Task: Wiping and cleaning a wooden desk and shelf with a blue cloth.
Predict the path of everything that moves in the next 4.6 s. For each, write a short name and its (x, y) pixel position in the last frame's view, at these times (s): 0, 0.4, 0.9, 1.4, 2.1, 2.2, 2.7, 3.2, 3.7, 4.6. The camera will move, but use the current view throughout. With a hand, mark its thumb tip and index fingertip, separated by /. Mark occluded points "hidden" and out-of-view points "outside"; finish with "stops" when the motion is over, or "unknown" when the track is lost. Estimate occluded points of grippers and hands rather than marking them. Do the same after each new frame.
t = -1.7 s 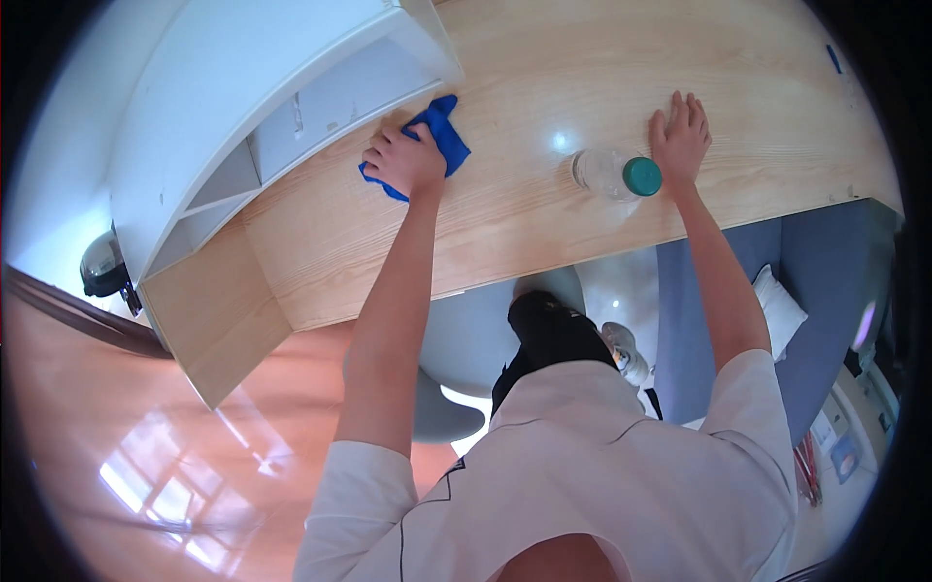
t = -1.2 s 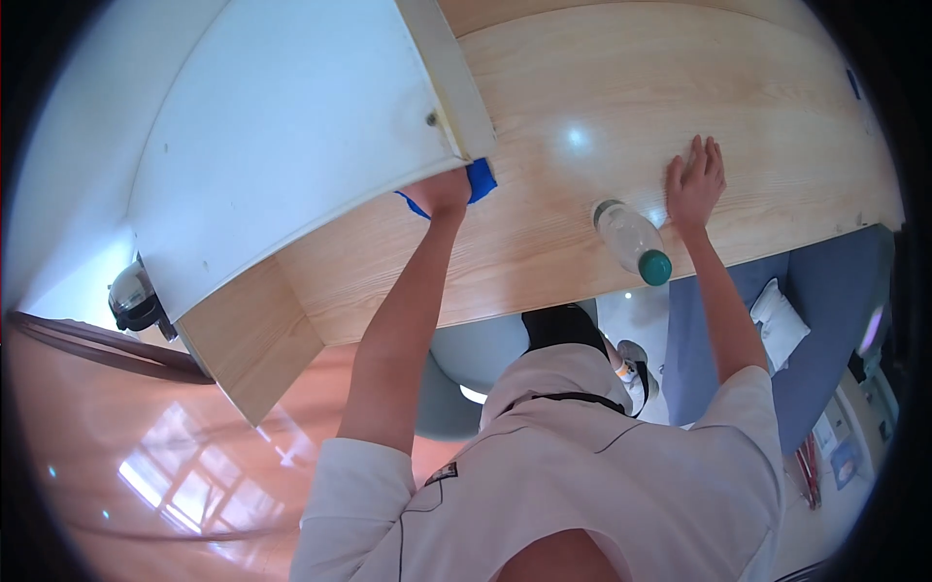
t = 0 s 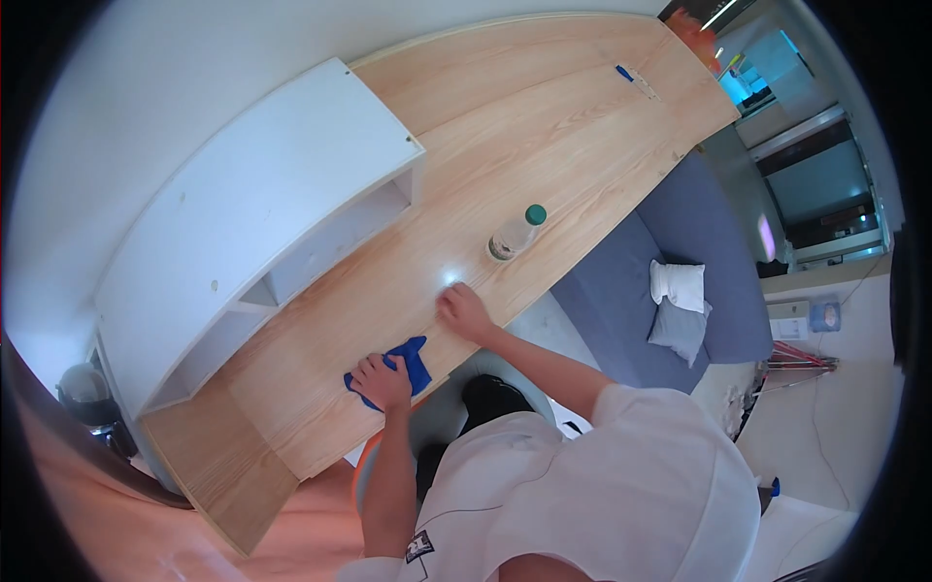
blue cleaning cloth: (399, 371) (373, 350) (360, 311) (373, 369) (284, 402) (284, 396) (281, 383) (276, 381) (331, 353) (305, 412)
left hand: (388, 356)/(377, 361) (362, 336)/(352, 344) (348, 295)/(335, 303) (357, 357)/(347, 361) (262, 393)/(259, 398) (262, 388)/(257, 393) (263, 374)/(251, 373) (267, 370)/(253, 367) (328, 332)/(318, 335) (291, 395)/(285, 401)
right hand: (441, 307)/(443, 303) (406, 298)/(414, 295) (407, 302)/(412, 298) (408, 296)/(413, 294) (415, 299)/(419, 297) (418, 301)/(422, 298) (420, 298)/(424, 296) (420, 293)/(423, 292) (423, 288)/(427, 289) (425, 280)/(431, 282)

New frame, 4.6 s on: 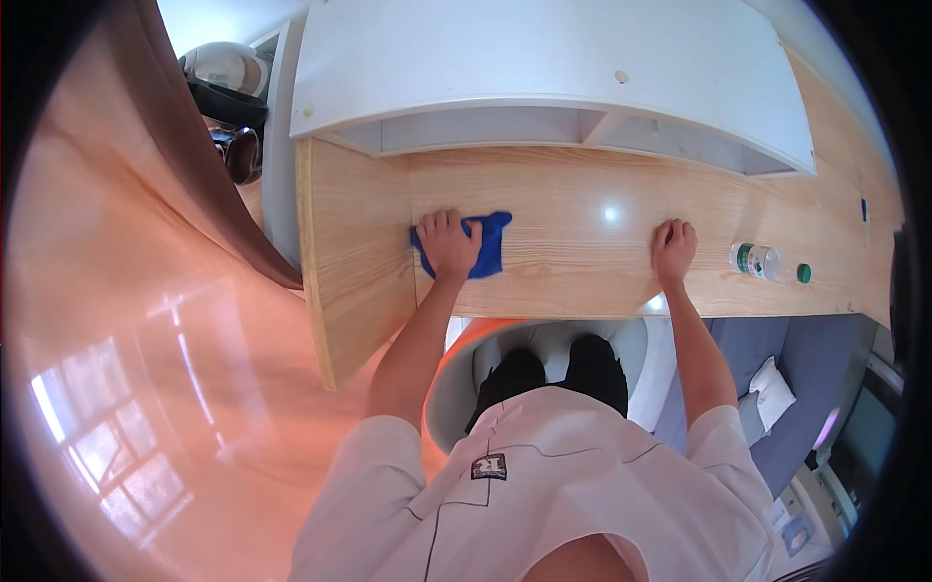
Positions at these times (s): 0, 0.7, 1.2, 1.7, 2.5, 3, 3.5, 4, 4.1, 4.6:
blue cleaning cloth: (472, 244) (608, 259) (468, 264) (479, 263) (448, 202) (337, 173) (404, 227) (335, 217) (362, 194) (368, 325)
left hand: (469, 219)/(457, 219) (614, 241)/(600, 234) (463, 244)/(451, 246) (417, 217)/(395, 198) (393, 226)/(320, 180) (388, 232)/(327, 193) (382, 228)/(307, 189) (350, 228)/(294, 196) (352, 225)/(296, 195) (352, 215)/(300, 185)
right hand: (666, 223)/(668, 229) (658, 220)/(659, 224) (661, 216)/(663, 220) (634, 210)/(635, 211) (448, 176)/(459, 157) (361, 156)/(368, 120) (406, 210)/(414, 189) (346, 221)/(349, 185) (367, 194)/(375, 164) (373, 315)/(379, 285)

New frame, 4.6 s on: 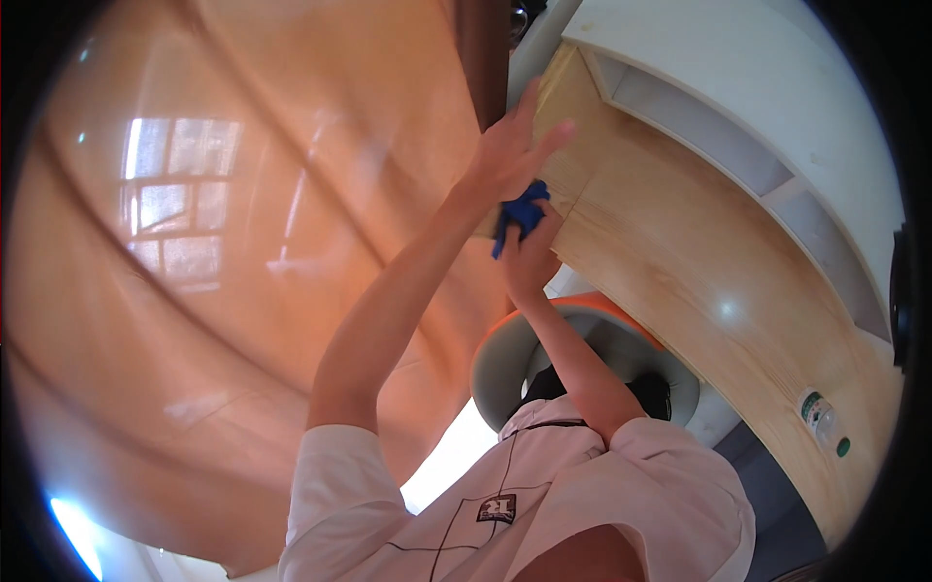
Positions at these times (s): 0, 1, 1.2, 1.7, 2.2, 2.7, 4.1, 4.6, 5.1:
blue cleaning cloth: (520, 215) (889, 262) hidden hidden hidden (866, 258) (858, 212) hidden (762, 89)
left hand: (568, 123)/(532, 80) (570, 103)/(561, 73) (685, 36)/outside unknown

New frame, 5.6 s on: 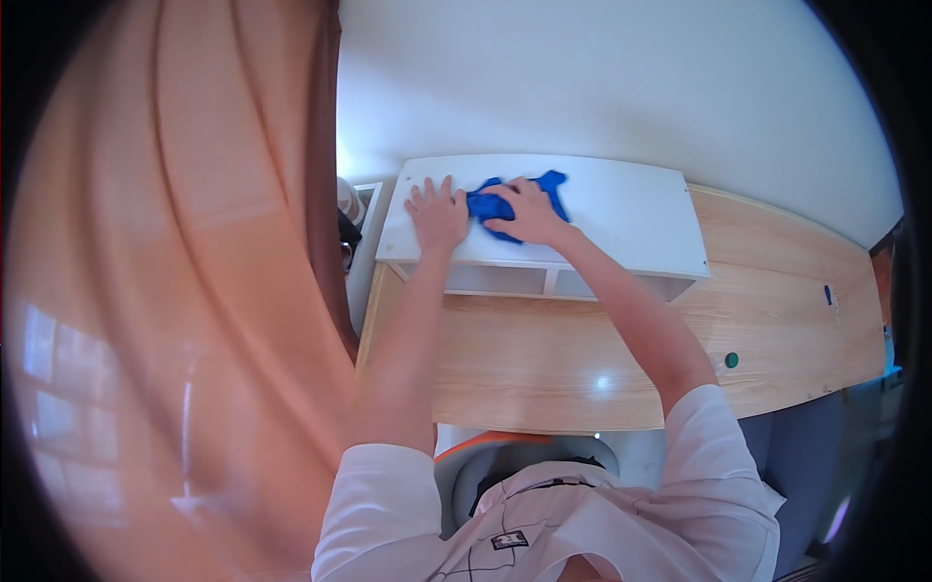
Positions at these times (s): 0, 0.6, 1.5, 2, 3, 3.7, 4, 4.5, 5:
blue cleaning cloth: (514, 205) (532, 209) (408, 214) (511, 232) (467, 249) (406, 209) (421, 247) (527, 232) (441, 263)
left hand: (460, 194)/(445, 177) (500, 205)/(503, 166) (429, 191)/(420, 188) (548, 214)/(537, 208) (503, 223)/(487, 219) (431, 177)/(414, 183) (445, 214)/(430, 222) (565, 203)/(548, 201) (466, 237)/(455, 245)
right hand: (496, 222)/(490, 192) (577, 195)/(578, 176) stops

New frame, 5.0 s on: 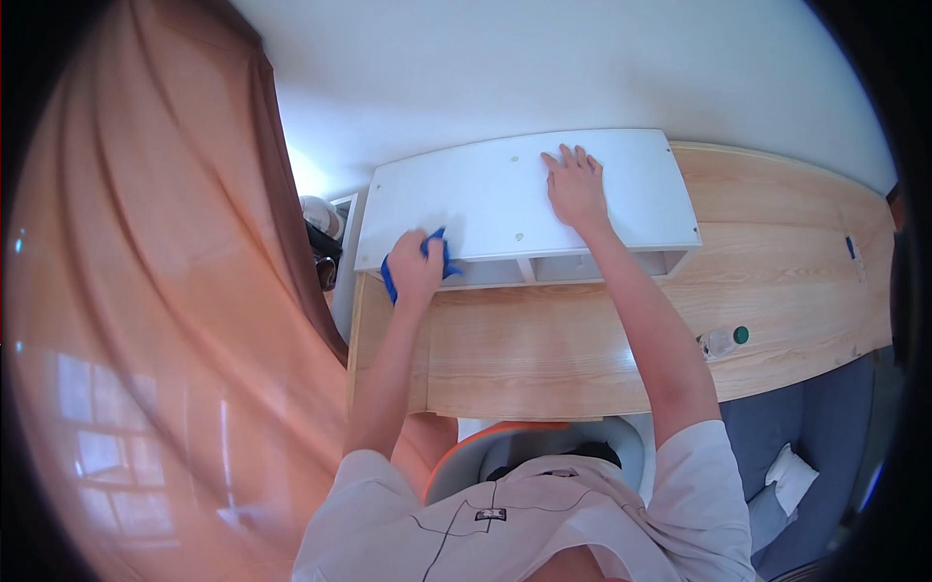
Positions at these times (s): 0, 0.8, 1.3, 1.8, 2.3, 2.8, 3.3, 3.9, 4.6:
blue cleaning cloth: (418, 268) (493, 281) (437, 290) (499, 288) (416, 301) (480, 299) (538, 292) (602, 291) (566, 285)
left hand: (437, 239)/(430, 248) (533, 260)/(521, 267) (463, 249)/(453, 253) (536, 258)/(531, 262) (431, 260)/(425, 258) (498, 261)/(492, 270) (579, 264)/(573, 269) (662, 277)/(654, 263) (642, 263)/(633, 260)

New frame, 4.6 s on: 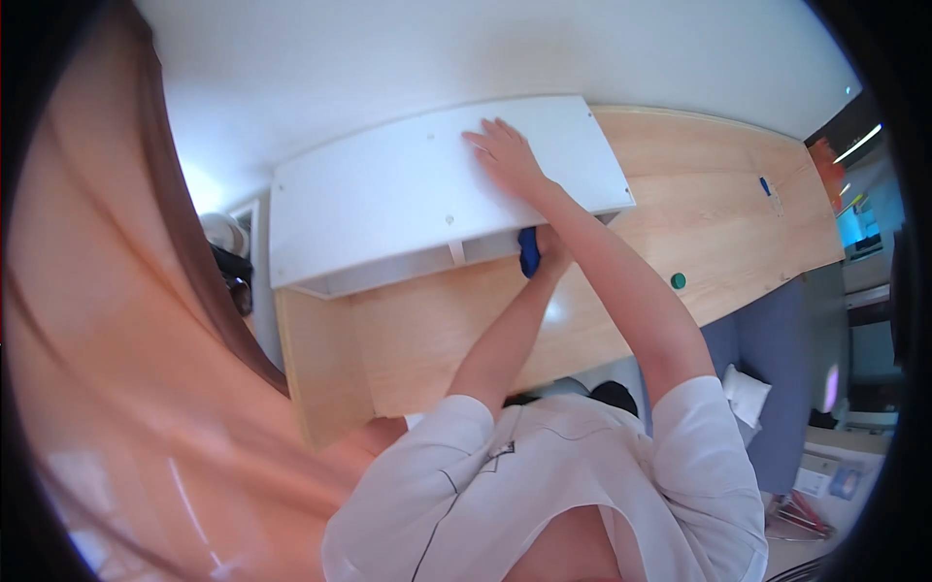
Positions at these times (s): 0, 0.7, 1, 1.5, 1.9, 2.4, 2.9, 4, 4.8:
blue cleaning cloth: (530, 252) (540, 247) (530, 269) (536, 421) (588, 440) (721, 361) (774, 313) (815, 298) (815, 299)
left hand: (606, 228)/(595, 225) (564, 213)/(547, 216) (549, 223)/(528, 235) (545, 391)/(528, 390) (580, 413)/(582, 412) (717, 325)/(726, 335) (773, 280)/(778, 293) (817, 288)/(814, 291) (818, 285)/(814, 288)
right hand: (519, 146)/(511, 128) (731, 310)/(724, 308) (702, 388)/(694, 389) (717, 365)/(711, 366) (723, 364)/(715, 367) (746, 434)/(740, 434) (815, 360)/(811, 359) (859, 295)/(854, 302) (858, 291)/(854, 301)

